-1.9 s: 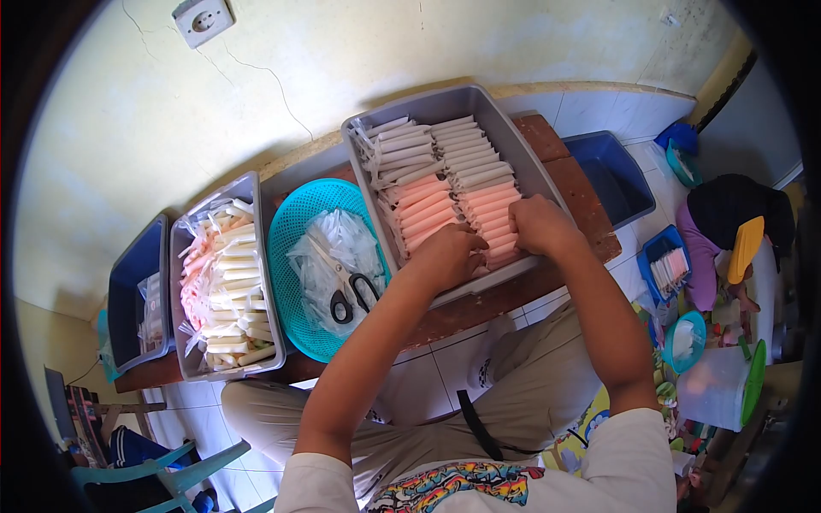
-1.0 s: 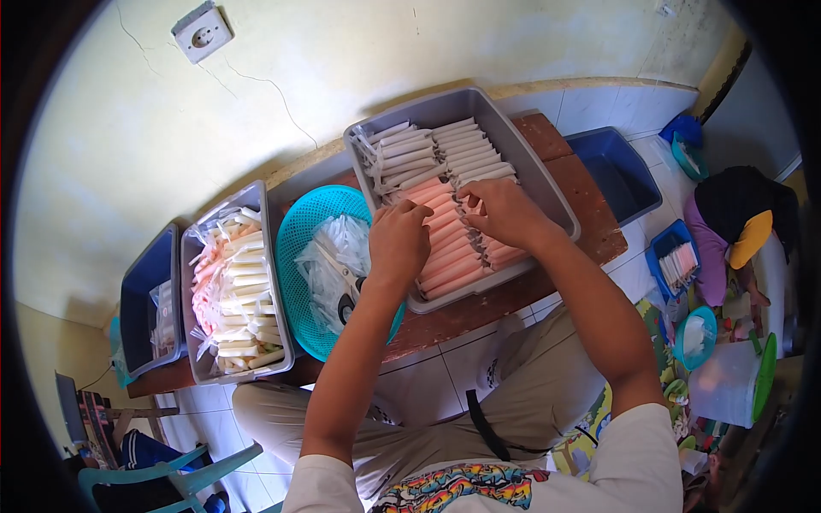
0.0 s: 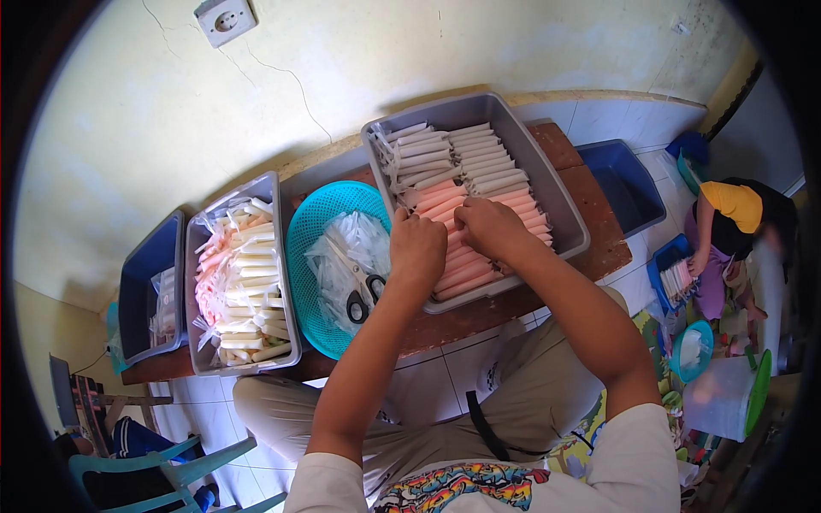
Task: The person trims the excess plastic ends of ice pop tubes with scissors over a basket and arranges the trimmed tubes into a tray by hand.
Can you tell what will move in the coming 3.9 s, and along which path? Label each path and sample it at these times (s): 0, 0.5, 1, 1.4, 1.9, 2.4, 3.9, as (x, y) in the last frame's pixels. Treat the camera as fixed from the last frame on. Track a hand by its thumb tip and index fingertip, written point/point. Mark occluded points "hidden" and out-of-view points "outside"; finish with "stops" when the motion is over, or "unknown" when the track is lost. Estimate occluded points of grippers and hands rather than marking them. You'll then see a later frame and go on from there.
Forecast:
pink ice pop tube: (452, 226) (453, 228) (436, 223) (405, 234) (369, 263) (347, 266) (298, 259)
left hand: (428, 241)/(430, 244) (452, 238)/(451, 225) (445, 229)/(433, 213) (414, 242)/(403, 226) (376, 273)/(363, 256) (359, 268)/(347, 261) (303, 270)/(293, 249)
right hand: (468, 229)/(465, 227) (459, 236)/(464, 223) (442, 238)/(445, 222) (414, 247)/(412, 231) (376, 255)/(370, 239) (364, 235)/(367, 228) (339, 277)/(353, 230)

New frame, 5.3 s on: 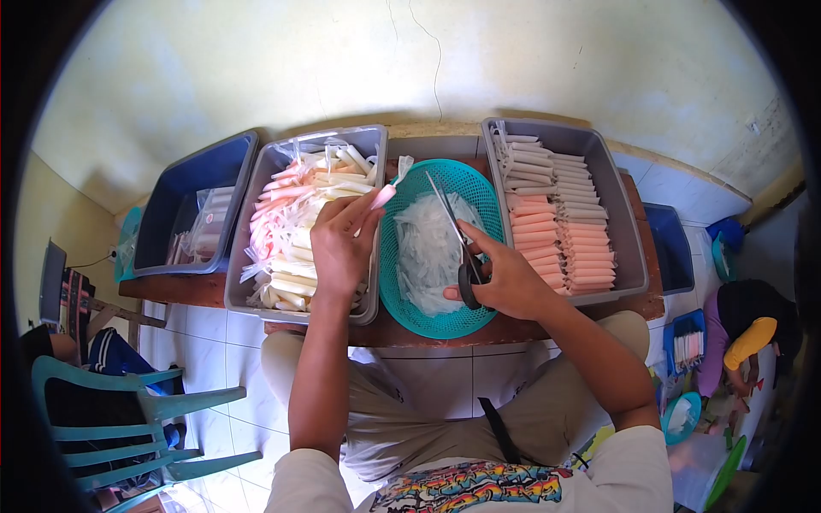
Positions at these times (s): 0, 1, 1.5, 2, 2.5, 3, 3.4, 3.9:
pink ice pop tube: (378, 201) (408, 220) (410, 222) (408, 225) (406, 223) (409, 217) (413, 218) (417, 216)
black-handled scissors: (463, 249) (454, 255) (454, 258) (452, 265) (451, 262) (442, 247) (438, 257) (437, 259)
left hand: (380, 213)/(376, 190) (403, 231)/(409, 206) (403, 233)/(409, 211) (402, 234)/(408, 213) (400, 233)/(406, 212) (404, 227)/(408, 205) stops
right hand: (447, 297)/(463, 220) (436, 295)/(445, 224) (438, 296)/(446, 228) (437, 293)/(443, 232) (431, 284)/(449, 234) (422, 274)/(446, 218) (441, 277)/(445, 234) (438, 286)/(444, 240)

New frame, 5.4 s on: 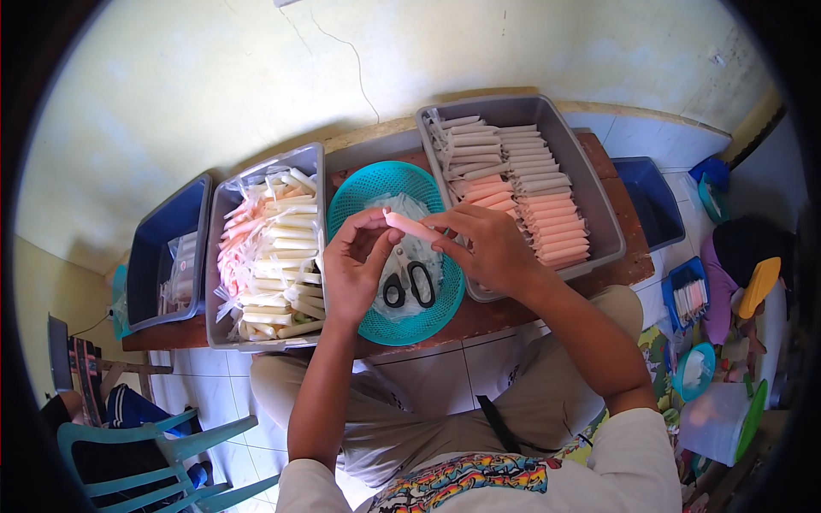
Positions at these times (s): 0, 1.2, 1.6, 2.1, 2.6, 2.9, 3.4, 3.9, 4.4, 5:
pink ice pop tube: (412, 227) (562, 252) (564, 258) stops
left hand: (394, 234)/(386, 209) (538, 259)/(547, 251) (537, 268)/(547, 264) (535, 269)/(547, 267) (539, 271)/(547, 266) (537, 271)/(549, 270) (533, 224)/(540, 216) (527, 190)/(529, 180) (517, 189)/(522, 183) (474, 155)/(481, 145)
right hand: (437, 245)/(429, 226) (581, 248)/(575, 241) (585, 248)/(574, 249) (582, 250)/(578, 250) (584, 243)/(581, 242) (585, 246)/(582, 242) (573, 211)/(572, 196) (563, 182)/(547, 172) (562, 185)/(547, 180) (512, 161)/(500, 145)

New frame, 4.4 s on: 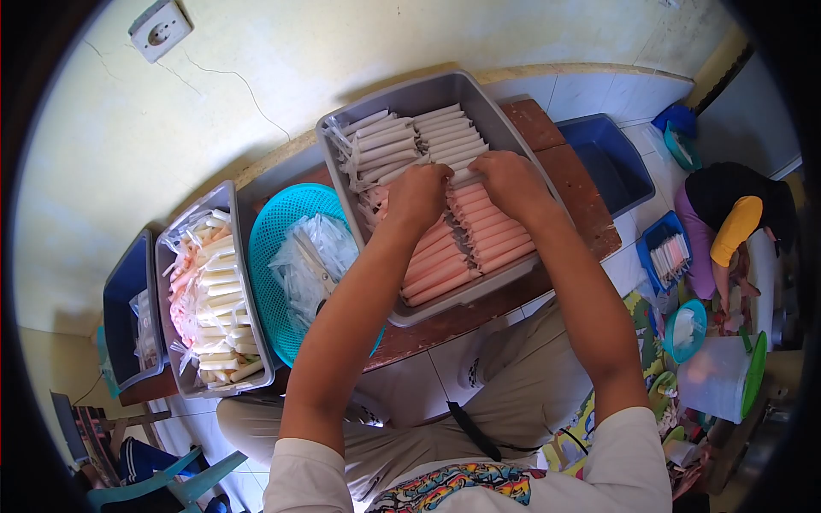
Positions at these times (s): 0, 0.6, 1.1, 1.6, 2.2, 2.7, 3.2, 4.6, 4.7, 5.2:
white ice pop tube: hidden (399, 147) (388, 152) (395, 155) (392, 176) (321, 224) (288, 269) (275, 284) (274, 284) (258, 276)
left hand: (440, 183)/(446, 175) (379, 160)/(385, 145) (366, 173)/(368, 155) (367, 169)/(372, 157) (374, 181)/(367, 164) (316, 226)/(299, 209) (277, 259)/(268, 241) (281, 294)/(271, 273) (279, 296)/(269, 276) (263, 289)/(251, 271)
right hand: (491, 170)/(474, 167) (426, 155)/(410, 139) (402, 154)/(400, 144) (414, 154)/(414, 146) (415, 182)/(410, 162) (329, 235)/(327, 210) (291, 267)/(286, 248) (286, 241)/(289, 232) (286, 242)/(289, 234) (298, 292)/(296, 257)

